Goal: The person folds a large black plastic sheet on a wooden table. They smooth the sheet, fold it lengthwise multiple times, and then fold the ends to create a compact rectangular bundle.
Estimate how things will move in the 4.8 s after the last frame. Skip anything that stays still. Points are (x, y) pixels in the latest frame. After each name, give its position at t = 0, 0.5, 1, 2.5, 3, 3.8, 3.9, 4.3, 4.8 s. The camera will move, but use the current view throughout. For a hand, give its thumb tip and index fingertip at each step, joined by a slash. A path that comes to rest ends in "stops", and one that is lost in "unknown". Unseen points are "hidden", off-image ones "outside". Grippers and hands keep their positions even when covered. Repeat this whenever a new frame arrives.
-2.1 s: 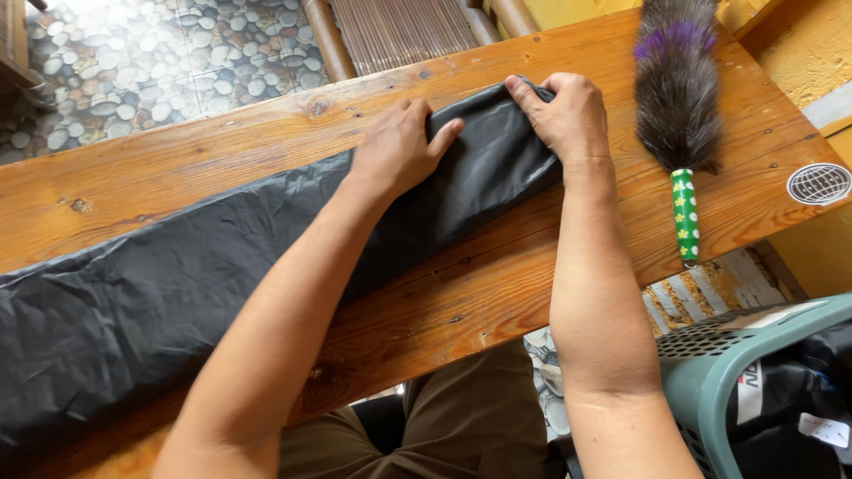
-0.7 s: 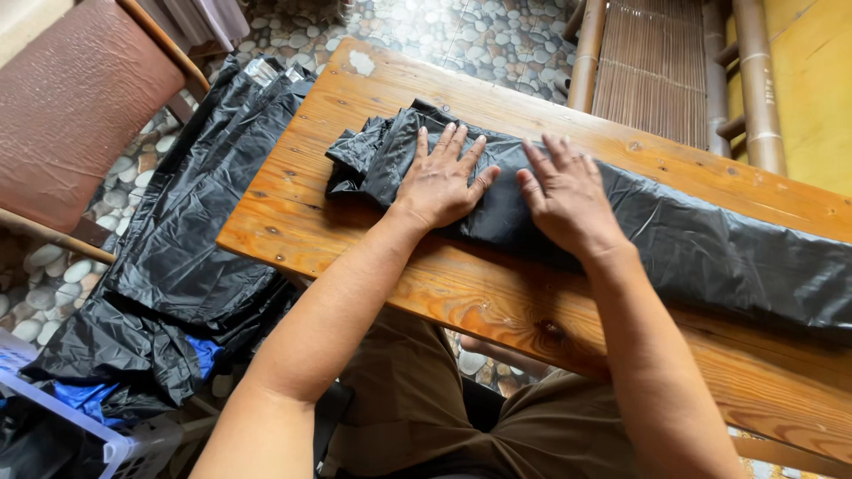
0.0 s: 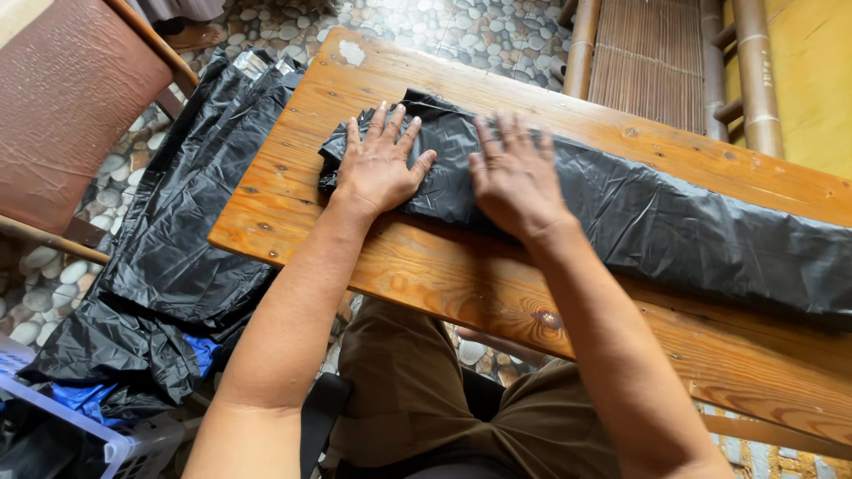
folded black plastic sheet: (619, 213) (618, 212) (620, 213) (647, 221) (656, 221) stops
left hand: (438, 162)/(419, 132) (381, 152)/(339, 133) (404, 145)/(379, 148) (429, 201)/(446, 149) (434, 210)/(467, 169) (504, 177)/(491, 138) (505, 178)/(491, 139) (505, 171)/(483, 127) (484, 153)/(493, 136)
right hand: (468, 168)/(476, 137) (430, 189)/(438, 158) (429, 186)/(437, 154) (474, 162)/(473, 140) (500, 150)/(516, 119) (549, 133)/(546, 120) (531, 137)/(550, 131) (502, 182)/(509, 165) (487, 180)/(490, 162)

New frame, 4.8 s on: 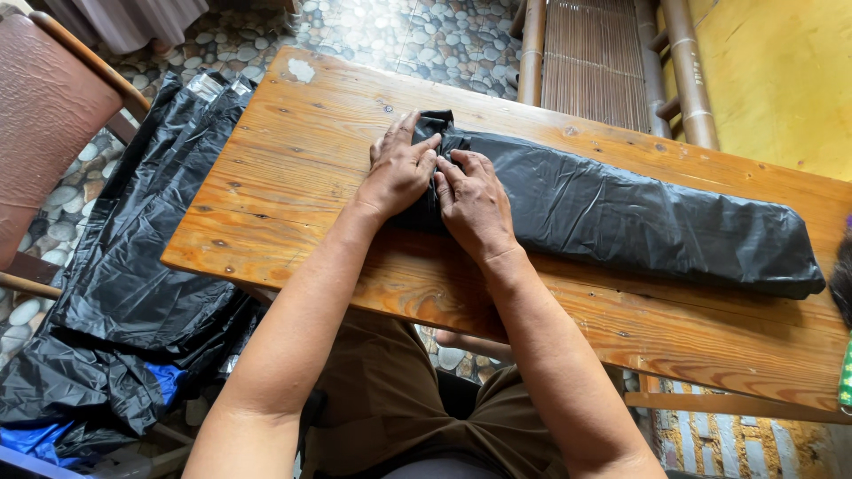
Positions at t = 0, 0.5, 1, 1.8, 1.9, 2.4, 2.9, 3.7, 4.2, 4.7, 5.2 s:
folded black plastic sheet: (599, 206) (602, 212) (605, 209) (621, 212) (624, 214) (627, 215) stops
left hand: (435, 158)/(443, 143) (431, 174)/(413, 163) (455, 179)/(425, 144) (473, 221)/(460, 160) (475, 224)/(469, 162) (470, 227)/(504, 182) (465, 242)/(485, 183) (480, 238)/(498, 197) (513, 231)/(504, 197) (513, 238)/(508, 188) (526, 177)/(533, 156)
right hand: (438, 184)/(440, 166) (452, 179)/(448, 164) (473, 171)/(467, 145) (478, 186)/(485, 187) (477, 187)/(483, 185) (512, 153)/(515, 166) (520, 168)/(542, 152) (533, 149)/(556, 107) (532, 150)/(529, 131) (548, 157)/(543, 130) (523, 200)/(522, 172)

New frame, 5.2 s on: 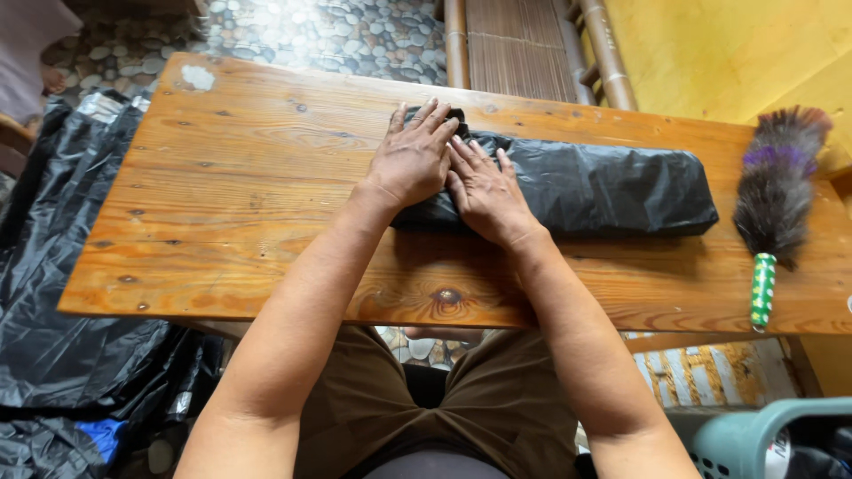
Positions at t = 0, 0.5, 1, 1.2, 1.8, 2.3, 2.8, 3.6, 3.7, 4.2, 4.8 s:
left hand: (449, 158)/(453, 136) (470, 172)/(457, 149) (470, 172)/(456, 153) (469, 170)/(456, 152) (458, 156)/(457, 141) (462, 159)/(460, 140) (459, 164)/(460, 140) (425, 141)/(391, 145) (425, 139)/(392, 147) (426, 142)/(397, 141) (461, 129)/(448, 113)
right hand: (448, 182)/(445, 154) (511, 179)/(514, 152) (514, 192)/(524, 161) (486, 215)/(485, 179) (456, 240)/(469, 186) (463, 235)/(476, 208) (468, 237)/(464, 197) (466, 228)/(462, 199) (466, 227)/(463, 198) (469, 223)/(458, 202) (482, 213)/(465, 204)

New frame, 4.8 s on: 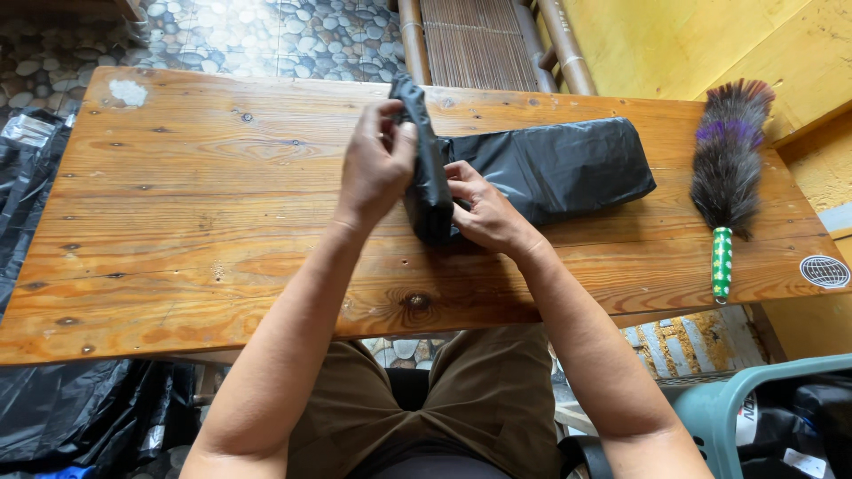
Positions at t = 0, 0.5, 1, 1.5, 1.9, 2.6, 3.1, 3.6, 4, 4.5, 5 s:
folded black plastic sheet: (522, 176) (518, 176) (517, 186) (517, 186) (515, 189) (512, 191) (509, 188) stops
left hand: (413, 132)/(399, 116) (475, 150)/(457, 133) (469, 165)/(467, 166) (462, 186)/(454, 142) (468, 187)/(456, 140) (466, 189)/(481, 142) (466, 195)/(504, 187) (467, 193)/(505, 192) (469, 190)/(505, 190) (509, 224)/(507, 192) (511, 225)/(515, 186)
right hand: (445, 214)/(426, 207) (470, 194)/(466, 163) (475, 221)/(475, 191) (470, 230)/(464, 197) (466, 240)/(463, 199) (500, 213)/(506, 177) (511, 213)/(518, 184) (553, 184)/(570, 159) (548, 188)/(564, 163) stops

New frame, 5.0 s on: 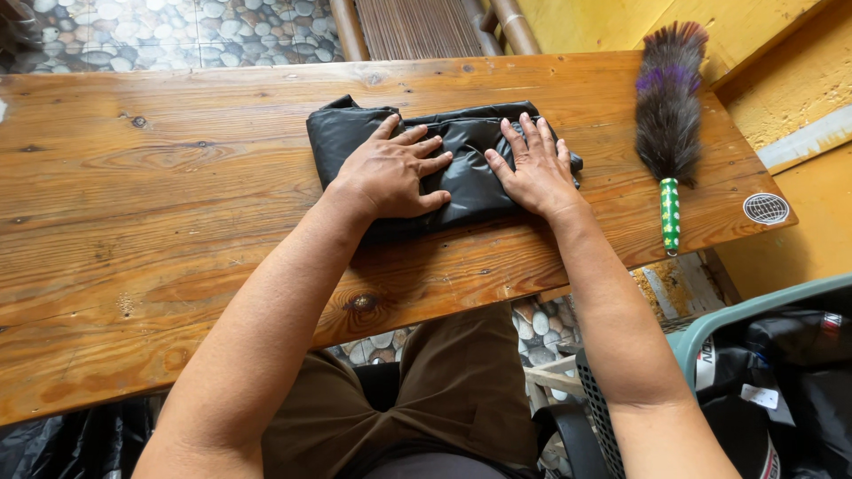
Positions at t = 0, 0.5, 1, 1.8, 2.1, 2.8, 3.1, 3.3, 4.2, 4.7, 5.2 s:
folded black plastic sheet: (443, 164) (446, 168) (442, 167) (444, 168) (448, 164) (448, 163) (450, 159) (453, 158) (400, 169) stops
left hand: (454, 206)/(455, 163) (451, 208)/(454, 167) (451, 206)/(453, 169) (454, 206)/(454, 163) (453, 206)/(454, 163) (452, 202)/(451, 161) (451, 202)/(451, 161) (451, 202)/(450, 161) (433, 165)/(428, 113) (447, 174)/(452, 131) (445, 183)/(430, 146)
right hand: (490, 161)/(506, 134) (479, 141)/(493, 99) (458, 159)/(472, 124) (461, 156)/(471, 125) (488, 138)/(497, 103) (540, 177)/(552, 188) (501, 171)/(528, 169) (500, 176)/(527, 162) (472, 212)/(454, 166) (451, 224)/(432, 183) (475, 199)/(512, 179)

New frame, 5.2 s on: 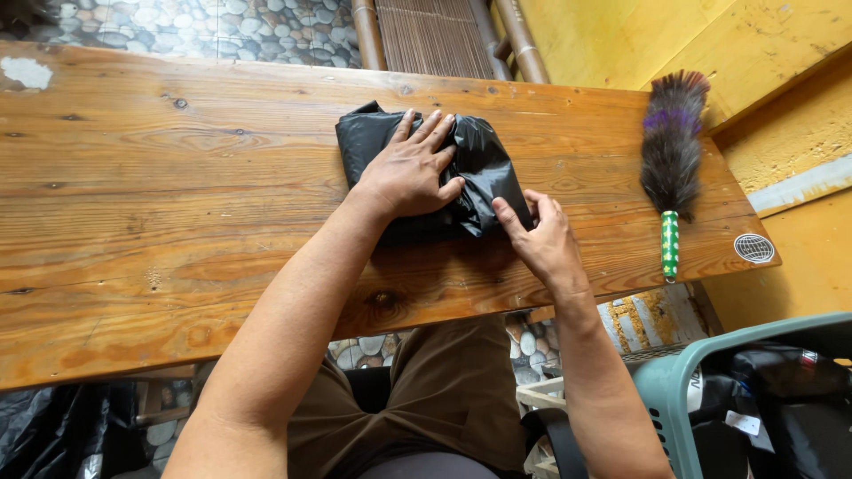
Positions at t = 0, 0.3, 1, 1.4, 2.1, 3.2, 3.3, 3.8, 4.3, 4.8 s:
folded black plastic sheet: (433, 176) (438, 166) (439, 167) (439, 166) (441, 170) (471, 173) (470, 175) (441, 176) (441, 174) (412, 174)
left hand: (471, 191)/(457, 156) (465, 196)/(446, 156) (465, 190)/(433, 154) (465, 181)/(440, 147) (472, 250)/(456, 153) (421, 217)/(408, 180) (397, 210)/(384, 177) (300, 232)/(278, 189) (357, 225)/(346, 184) (376, 227)/(379, 174)
right hand: (498, 210)/(531, 195) (500, 191)/(524, 186) (469, 194)/(495, 180) (466, 197)/(489, 183) (478, 226)/(539, 163) (537, 189)/(573, 185) (537, 188)/(574, 183) (539, 187)/(575, 186) (551, 185)/(585, 175) (530, 202)/(541, 149)

